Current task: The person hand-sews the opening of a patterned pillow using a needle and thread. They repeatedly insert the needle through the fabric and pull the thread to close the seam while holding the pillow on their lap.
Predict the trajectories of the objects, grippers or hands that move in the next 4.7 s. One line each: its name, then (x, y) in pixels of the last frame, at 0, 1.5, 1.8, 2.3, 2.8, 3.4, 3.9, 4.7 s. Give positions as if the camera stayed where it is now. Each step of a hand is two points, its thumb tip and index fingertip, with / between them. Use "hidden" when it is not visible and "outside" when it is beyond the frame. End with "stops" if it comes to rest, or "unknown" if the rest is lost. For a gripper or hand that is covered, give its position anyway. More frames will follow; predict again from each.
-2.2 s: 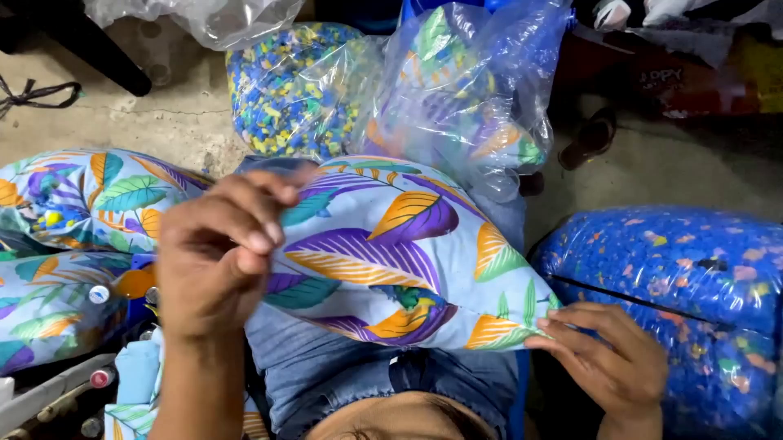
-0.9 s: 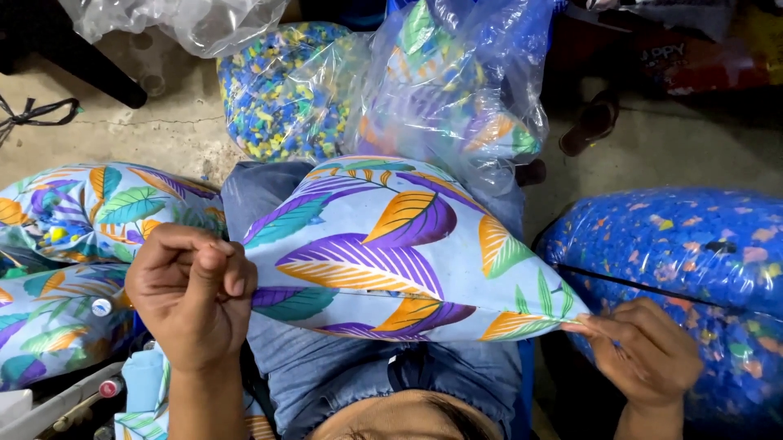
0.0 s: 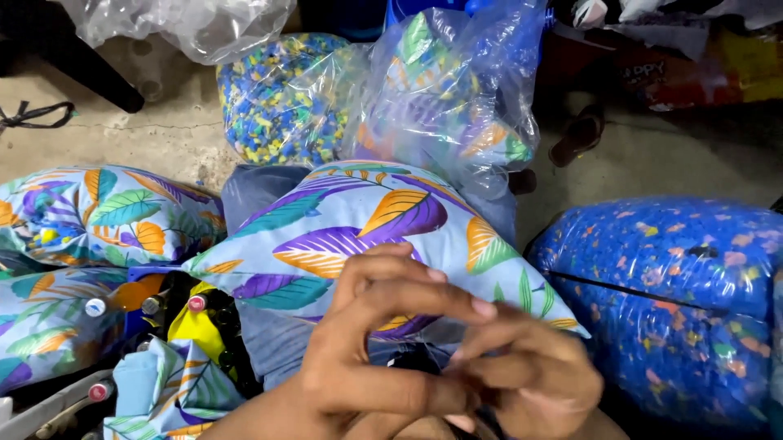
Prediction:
leaf-patterned pillow: (385, 244) (375, 266) (376, 260) (372, 252) (368, 246) (364, 244) (361, 245) (353, 243)
sewing needle with dark thread: (465, 385) (446, 312) (445, 313) (438, 308) (431, 302) (425, 299) (421, 303) (384, 293)
left hand: (441, 420)/(474, 412) (421, 334)/(421, 315) (416, 323)/(414, 311) (403, 315)/(410, 320) (402, 306)/(402, 311) (404, 303)/(396, 312) (392, 301)/(402, 309) (380, 283)/(382, 293)
right hand: (464, 391)/(459, 373) (479, 298)/(468, 300) (482, 301)/(464, 305) (481, 303)/(458, 301) (471, 296)/(449, 297) (455, 297)/(438, 294) (443, 295)/(432, 301) (380, 314)/(384, 305)

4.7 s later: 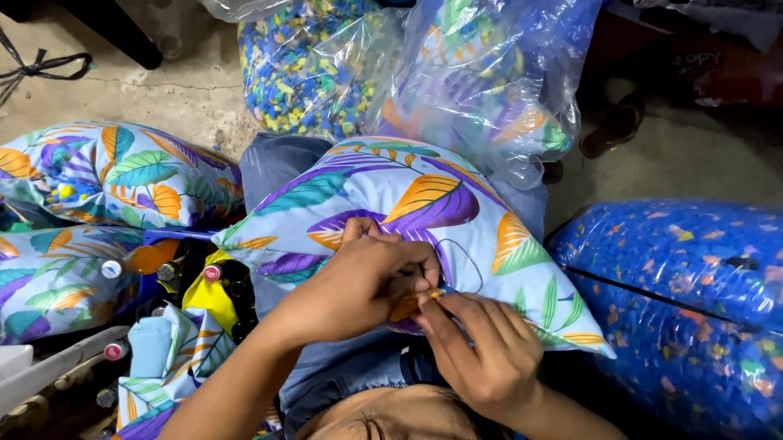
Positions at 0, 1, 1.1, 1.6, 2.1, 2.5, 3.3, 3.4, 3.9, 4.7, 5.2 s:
leaf-patterned pillow: (398, 238) (408, 243) (411, 245) (403, 244) (416, 243) (418, 242) (418, 242) (418, 242) (415, 240) stops
sewing needle with dark thread: (427, 293) (576, 310) (595, 309) (416, 256) (437, 279) (401, 256) (494, 410) (502, 420) (506, 320) (477, 308) (473, 302)
left hand: (420, 281)/(423, 293) (411, 291)/(423, 300) (420, 290)/(438, 283) (408, 240)/(423, 255) (419, 268)/(425, 280) (384, 258)/(390, 264) (481, 416)/(466, 428) (486, 411)/(473, 420) (429, 271)/(442, 254) (431, 285)/(409, 292) (427, 287)/(410, 295)
right hand: (423, 315)/(426, 306) (644, 323)/(649, 311) (611, 316)/(626, 315) (558, 362)/(559, 302) (657, 323)/(627, 318) (642, 334)/(628, 323) outside/(514, 406) (503, 429)/(511, 419) (516, 321)/(513, 315) (483, 314)/(483, 313) (483, 313)/(479, 305)

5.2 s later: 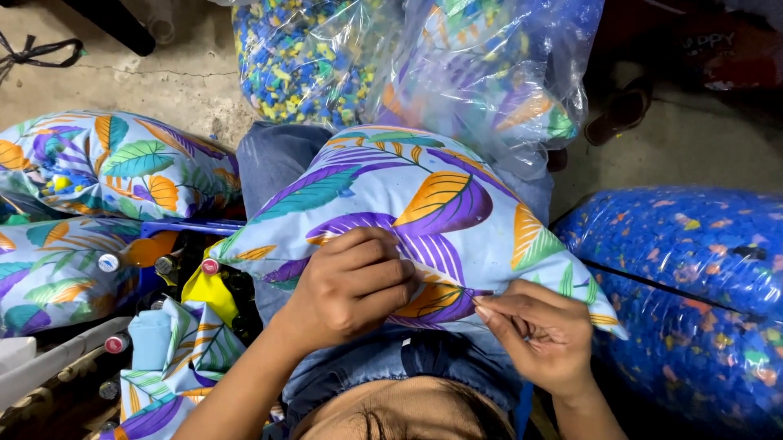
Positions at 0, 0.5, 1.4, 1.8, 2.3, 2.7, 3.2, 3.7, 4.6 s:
leaf-patterned pillow: (406, 231) (401, 227) (395, 244) (392, 247) (403, 239) (403, 238) (396, 250) (396, 250) (396, 242)
sewing needle with dark thread: (469, 297) (464, 288) (435, 247) (419, 224) (386, 170) (384, 228) outside (549, 369) (465, 296)
left hand: (419, 284)/(402, 291) (421, 258)/(415, 267) (466, 434)/(504, 286) (415, 206)/(421, 231) (391, 208)/(400, 234) (368, 237)/(382, 249) outside/(471, 413) (450, 372)/(468, 321) (422, 297)/(418, 306)
right hand: (478, 308)/(475, 300) (480, 293)/(478, 281) (480, 351)/(486, 338) (516, 344)/(561, 286) (630, 308)/(602, 312) (619, 307)/(603, 308) (538, 408)/(522, 393) (583, 415)/(578, 403) (506, 282)/(489, 285)

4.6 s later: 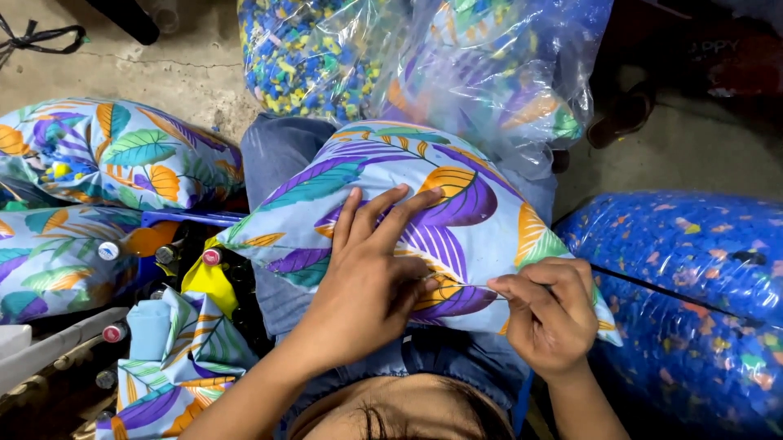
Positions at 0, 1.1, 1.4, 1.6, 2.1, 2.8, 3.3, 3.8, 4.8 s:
leaf-patterned pillow: (407, 227) (401, 226) (398, 222) (396, 223) (403, 221) (415, 230) (423, 229) stops
sewing needle with dark thread: (472, 286) (447, 280) (432, 281) (431, 284) (422, 264) (316, 137) (358, 229) (345, 235) (485, 302)
left hand: (430, 285)/(425, 295) (419, 275)/(413, 295) (413, 276)/(422, 281) (385, 269)/(414, 274) (409, 268)/(403, 269) (313, 141)/(322, 157) (349, 228)/(352, 221) (337, 234)/(338, 233) (433, 258)/(440, 254)
right hand: (513, 273)/(497, 276) (484, 279)/(467, 281) (461, 278)/(444, 283) (450, 278)/(441, 283) (462, 314)/(481, 296) (599, 325)/(621, 335) (621, 327)/(643, 314) (612, 322)/(623, 308) (490, 308)/(489, 301)

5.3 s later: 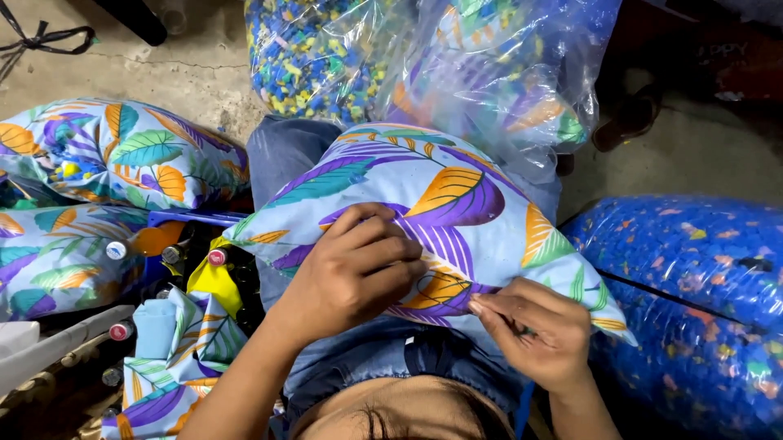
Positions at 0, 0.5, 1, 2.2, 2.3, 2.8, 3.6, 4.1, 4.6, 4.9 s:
leaf-patterned pillow: (416, 229) (414, 230) (412, 229) (413, 232) (416, 234) (423, 232) (434, 249) (419, 241) (416, 233) (416, 232)
sewing needle with dark thread: (466, 297) (466, 294) (465, 289) (320, 193) (313, 140) (328, 182) (514, 416) (616, 301) (461, 284) (455, 278)
left hand: (422, 274)/(422, 268) (421, 274)/(421, 269) (424, 273)/(418, 273) (304, 195)/(318, 202) (324, 150)/(330, 156) (318, 182)/(322, 184) outside (405, 292)/(422, 275) (427, 282)/(413, 295) (420, 283)/(416, 292)
right hand: (472, 305)/(474, 299) (473, 302)/(474, 296) (477, 294)/(481, 282) (590, 335)/(610, 322) (609, 329)/(612, 329) (619, 323)/(637, 329) (486, 398)/(483, 368) (646, 291)/(660, 298) (515, 282)/(482, 280) (509, 282)/(477, 274)

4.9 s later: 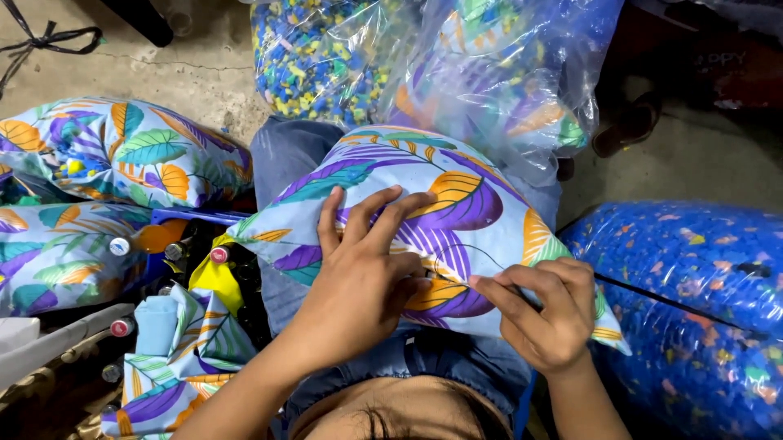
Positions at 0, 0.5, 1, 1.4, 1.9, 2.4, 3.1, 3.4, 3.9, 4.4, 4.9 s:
leaf-patterned pillow: (416, 230) (418, 230) (411, 230) (406, 230) (408, 230) (410, 230) (419, 233) (413, 233) (418, 233) (427, 234) (432, 232)
sewing needle with dark thread: (454, 276) (448, 276) (442, 282) (432, 282) (421, 284) (428, 278) (303, 272) (319, 198) (355, 203) (422, 273) (407, 250)
left hand: (419, 280)/(415, 290) (425, 278)/(422, 287) (416, 274)/(413, 286) (413, 272)/(415, 278) (410, 267)/(416, 287) (412, 273)/(405, 276) (273, 265)/(272, 261) (304, 194)/(307, 199) (348, 199)/(350, 202) (382, 296)/(425, 274) (389, 255)/(402, 256)
right hand: (507, 280)/(476, 272) (492, 274)/(466, 274) (490, 280)/(462, 287) (463, 280)/(452, 287) (435, 280)/(431, 290) (445, 280)/(442, 286) (529, 329)/(564, 302) (571, 342)/(601, 311) (608, 313)/(623, 315) (613, 309)/(625, 311) (624, 308)/(625, 318)

